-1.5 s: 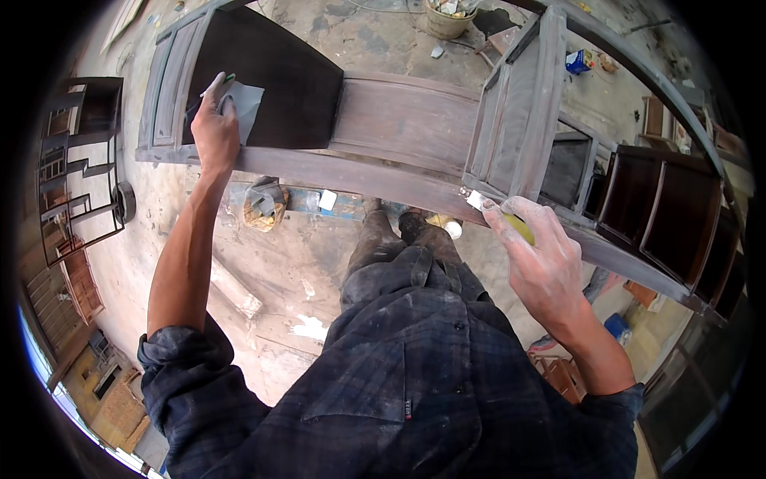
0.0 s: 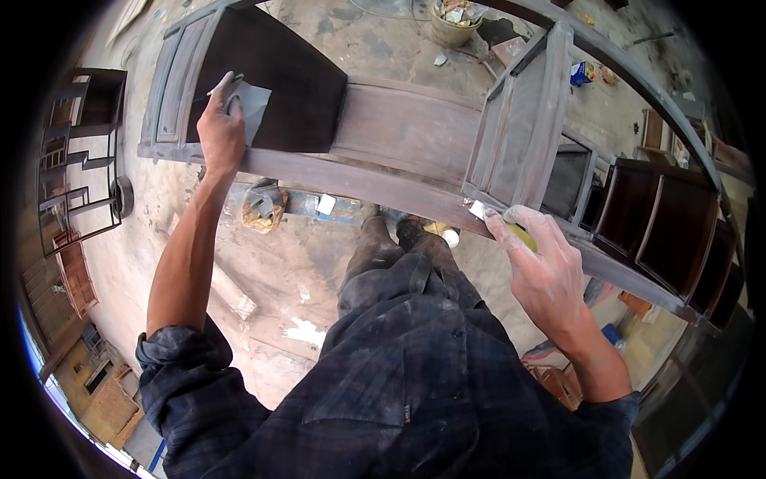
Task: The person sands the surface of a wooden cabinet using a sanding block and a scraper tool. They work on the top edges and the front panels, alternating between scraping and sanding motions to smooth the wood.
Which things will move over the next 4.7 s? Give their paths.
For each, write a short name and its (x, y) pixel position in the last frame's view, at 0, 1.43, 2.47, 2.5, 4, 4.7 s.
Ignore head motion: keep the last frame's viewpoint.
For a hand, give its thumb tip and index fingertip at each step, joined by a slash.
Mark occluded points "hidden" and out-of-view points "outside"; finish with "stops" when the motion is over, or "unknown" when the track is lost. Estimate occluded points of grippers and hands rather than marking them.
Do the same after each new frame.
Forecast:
yellow-handled metal scraper: (503, 224) (503, 223) (508, 223) (505, 219) (489, 257) (533, 241)
right hand: (513, 247)/(494, 217) (522, 251)/(495, 217) (525, 247)/(500, 218) (524, 246)/(498, 216) (485, 260)/(485, 221) (542, 264)/(520, 231)

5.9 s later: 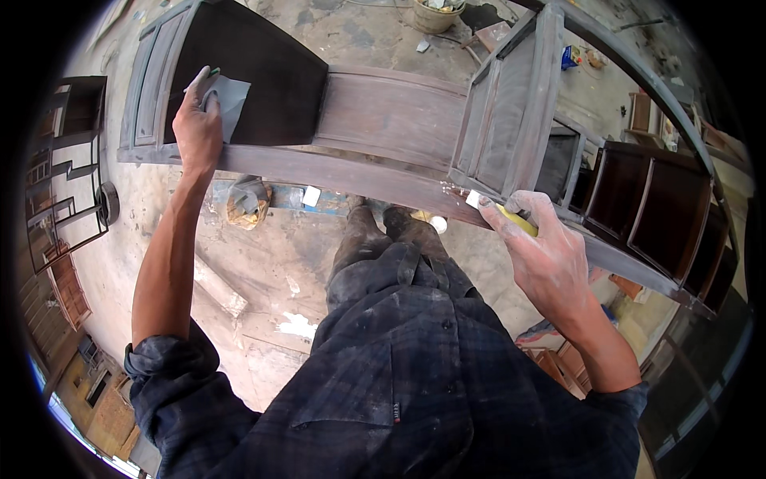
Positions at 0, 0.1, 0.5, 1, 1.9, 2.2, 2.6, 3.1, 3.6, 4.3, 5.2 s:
yellow-handled metal scraper: (503, 212) (496, 206) (501, 212) (521, 265) (528, 244) (520, 226) (513, 219) (496, 219) (496, 215) (510, 226) (469, 318)
folded sandpaper sheet: (231, 103) (232, 103) (232, 104) (229, 104) (243, 99) (244, 100) (248, 99) (246, 102) (247, 102) (244, 98) outside
cigarette: (208, 75) (209, 75) (207, 77) (209, 76) (223, 68) (225, 69) (228, 70) (227, 70) (227, 70) (221, 67) outside
left hand: (213, 92)/(206, 67) (213, 93)/(207, 68) (213, 93)/(207, 66) (210, 94)/(208, 67) (228, 88)/(227, 57) (228, 92)/(228, 59) (229, 93)/(230, 60) (229, 93)/(231, 59) (228, 94)/(230, 60) (227, 92)/(226, 58) outside/(480, 463)
right hand: (518, 238)/(487, 204) (516, 233)/(483, 200) (510, 236)/(487, 204) (523, 266)/(521, 225) (530, 262)/(526, 222) (520, 242)/(510, 211) (516, 241)/(498, 206) (502, 239)/(485, 206) (502, 239)/(483, 204) (512, 246)/(507, 215) (457, 304)/(456, 290)

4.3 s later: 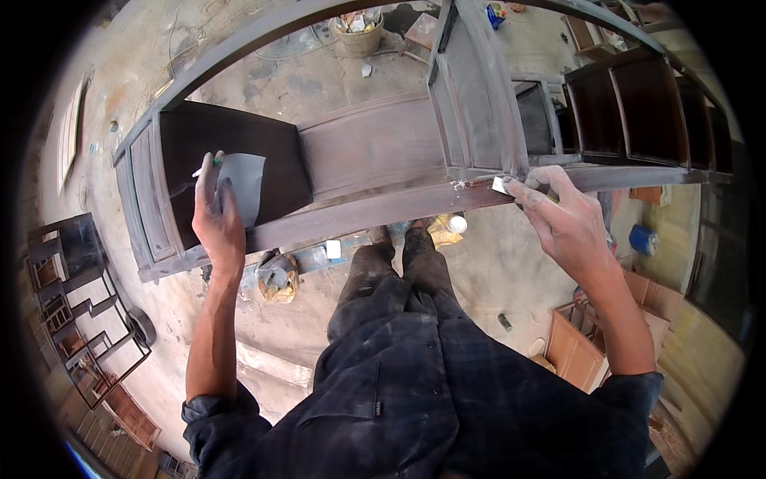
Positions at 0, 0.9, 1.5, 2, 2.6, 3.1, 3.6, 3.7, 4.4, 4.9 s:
yellow-handled metal scraper: (522, 193) (524, 288) (498, 291) (620, 135) (616, 126) (617, 126) (617, 125) (617, 128) (616, 121) (617, 127)
folded sandpaper sheet: (244, 183) outside (449, 307) (431, 181) (442, 226) (442, 228) (483, 228) (460, 235) (491, 220) (438, 227)
cigarette: (209, 164) outside stops
left hand: (226, 184)/(211, 154) (509, 439)/(589, 374) (426, 318)/(445, 296) (430, 199)/(450, 163) (418, 239)/(469, 188) (422, 245)/(457, 196) (447, 242)/(490, 192) (426, 248)/(469, 195) (451, 239)/(490, 188) (417, 242)/(454, 188)
right hand: (532, 209)/(515, 184) (509, 281)/(503, 270) (479, 289)/(478, 278) (620, 133)/(623, 121) (615, 126)/(614, 114) stops

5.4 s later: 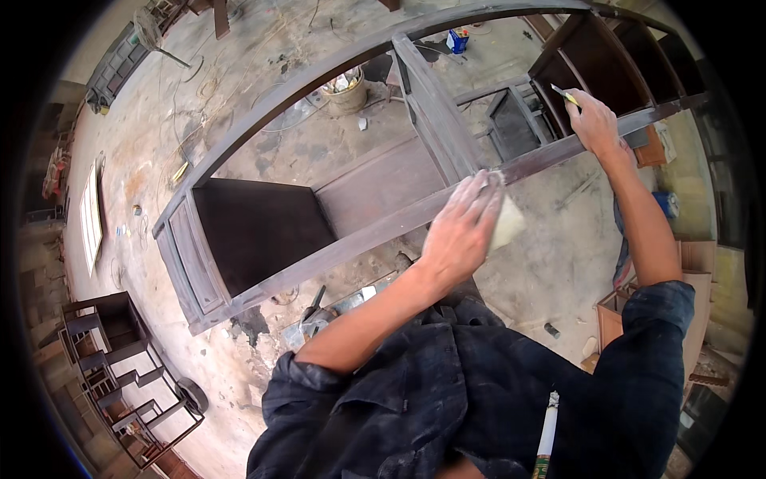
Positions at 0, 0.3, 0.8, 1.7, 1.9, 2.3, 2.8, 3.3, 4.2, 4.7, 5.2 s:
yellow-handled metal scraper: (571, 98) (573, 101) (393, 150) (562, 103) (560, 104) (559, 104) (560, 111) (549, 114) (592, 247) (556, 272) (606, 242)
folded sandpaper sheet: (505, 218) (351, 234) (271, 240) (492, 220) (507, 210) (492, 213) (460, 126) (397, 55) (635, 146) (644, 142) (527, 186)
left hand: (478, 225)/(496, 186) (340, 253)/(337, 211) (275, 262)/(265, 232) (472, 243)/(486, 192) (488, 235)/(503, 178) (477, 238)/(493, 181) (436, 136)/(457, 104) (379, 74)/(397, 38) (622, 140)/(639, 126) (636, 136)/(646, 122) (509, 199)/(545, 157)
right hand: (570, 100)/(569, 95) (570, 104)/(568, 83) (407, 147)/(385, 116) (564, 105)/(558, 80) (561, 107)/(557, 83) (561, 109)/(556, 84) (563, 113)/(558, 90) (551, 120)/(548, 94) (589, 247)/(599, 230) (553, 273)/(559, 259) (602, 242)/(611, 223)

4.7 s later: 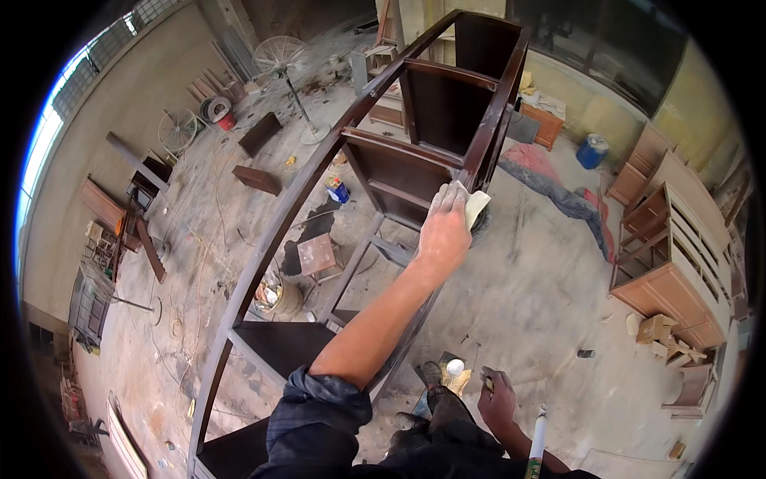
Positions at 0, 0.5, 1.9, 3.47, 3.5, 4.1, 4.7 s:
yellow-handled metal scraper: (490, 383) (509, 334) (414, 200) (428, 190) (424, 192) (290, 275) (310, 255)
folded sandpaper sheet: (475, 206) (374, 384) (344, 139) (275, 282) (242, 305) (203, 325) (204, 328)
left hand: (463, 212)/(463, 182) (373, 397)/(368, 354) (331, 157)/(332, 146) (257, 304)/(247, 276) (245, 322)/(235, 294) (210, 337)/(209, 329) (212, 340)/(211, 332)
right hand: (487, 386)/(485, 371) (507, 336)/(502, 314) (416, 200)/(413, 195) (425, 194)/(409, 179) (424, 194)/(405, 177) (298, 268)/(265, 248) (315, 257)/(287, 232)

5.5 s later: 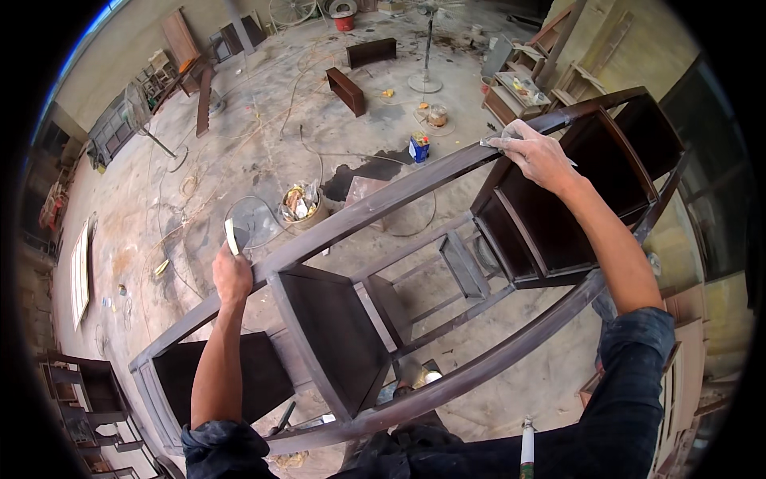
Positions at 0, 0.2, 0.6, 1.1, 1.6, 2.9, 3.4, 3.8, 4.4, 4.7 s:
yellow-handled metal scraper: (512, 144) (498, 153) (502, 150) (492, 154) (496, 152) (476, 161) (477, 165) (464, 171) (453, 176) (448, 179)
right hand: (509, 153)/(493, 142) (500, 160)/(481, 150) (504, 158)/(484, 149) (498, 161)/(476, 152) (500, 160)/(477, 150) (486, 163)/(465, 160) (484, 171)/(461, 164) (471, 177)/(445, 173) (462, 182)/(436, 178) (456, 186)/(429, 182)

